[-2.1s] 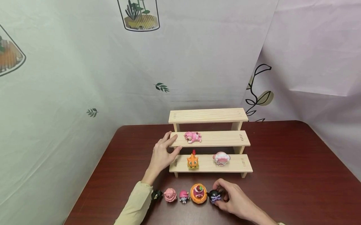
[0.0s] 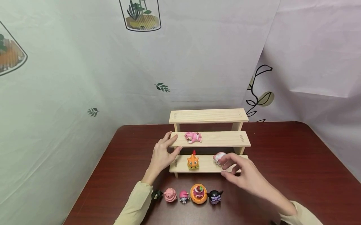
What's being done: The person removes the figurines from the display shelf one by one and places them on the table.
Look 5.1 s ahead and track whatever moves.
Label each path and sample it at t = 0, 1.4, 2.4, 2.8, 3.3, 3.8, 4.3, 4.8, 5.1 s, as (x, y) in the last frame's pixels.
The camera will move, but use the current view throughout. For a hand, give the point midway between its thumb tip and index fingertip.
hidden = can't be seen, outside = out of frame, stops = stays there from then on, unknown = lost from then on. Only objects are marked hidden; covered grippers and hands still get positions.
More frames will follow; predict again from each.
right hand: (220, 170) (208, 145) (200, 138) (198, 137) (194, 138) stops

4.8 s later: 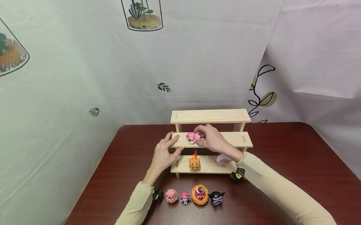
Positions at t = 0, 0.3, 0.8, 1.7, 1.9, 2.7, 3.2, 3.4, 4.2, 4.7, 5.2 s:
pink lying bear figurine: (195, 137) (195, 138) (195, 138) (196, 139) (198, 139) (204, 141) (209, 144) (212, 146) (220, 154) (226, 161) (230, 167)
right hand: (193, 140) (193, 140) (194, 140) (196, 141) (197, 141) (205, 142) (210, 146) (213, 148) (220, 157) (227, 163) (231, 171)

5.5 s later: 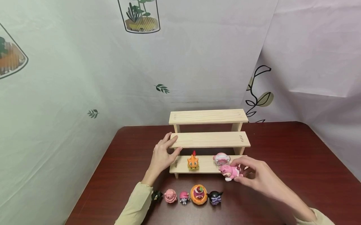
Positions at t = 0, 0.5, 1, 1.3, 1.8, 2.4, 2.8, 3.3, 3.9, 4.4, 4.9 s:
pink lying bear figurine: (230, 172) (233, 178) (235, 183) (235, 185) (234, 189) (232, 192) (231, 193) stops
right hand: (232, 175) (235, 182) (236, 186) (236, 189) (234, 193) (232, 196) (231, 197) stops

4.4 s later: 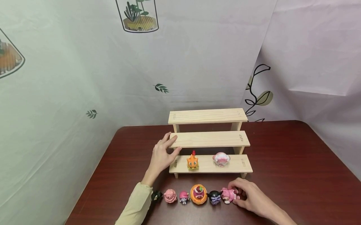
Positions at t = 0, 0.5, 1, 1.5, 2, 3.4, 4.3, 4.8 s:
white and pink round figurine: (221, 159) (221, 159) (221, 159) (221, 159) (221, 159) (221, 159) (228, 164) (234, 169)
right hand: (229, 199) (230, 199) (236, 186) (233, 167) (226, 162) (220, 160) (225, 165) (231, 171)

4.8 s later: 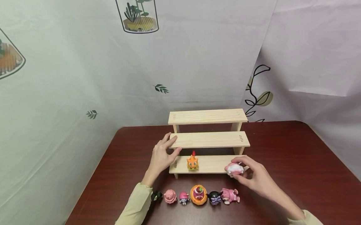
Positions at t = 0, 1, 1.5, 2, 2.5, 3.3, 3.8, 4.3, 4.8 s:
white and pink round figurine: (234, 169) (243, 180) (248, 185) (249, 190) (249, 193) (249, 194) (249, 195) (246, 196) (246, 196)
right hand: (231, 171) (242, 183) (246, 189) (248, 193) (247, 196) (247, 197) (247, 198) (249, 191) (242, 173)

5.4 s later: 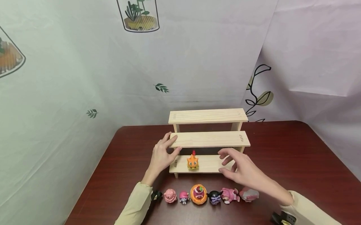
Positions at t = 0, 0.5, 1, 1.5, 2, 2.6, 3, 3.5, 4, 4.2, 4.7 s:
orange figurine with red-tipped tail: (193, 162) (193, 162) (193, 162) (193, 162) (193, 162) (193, 163) (195, 162) (203, 164) (216, 166) (221, 166) (236, 169)
right hand: (217, 165) (204, 164) (197, 162) (192, 163) (189, 165) (188, 166) (191, 166) (199, 167) (213, 169) (219, 170) (234, 172)

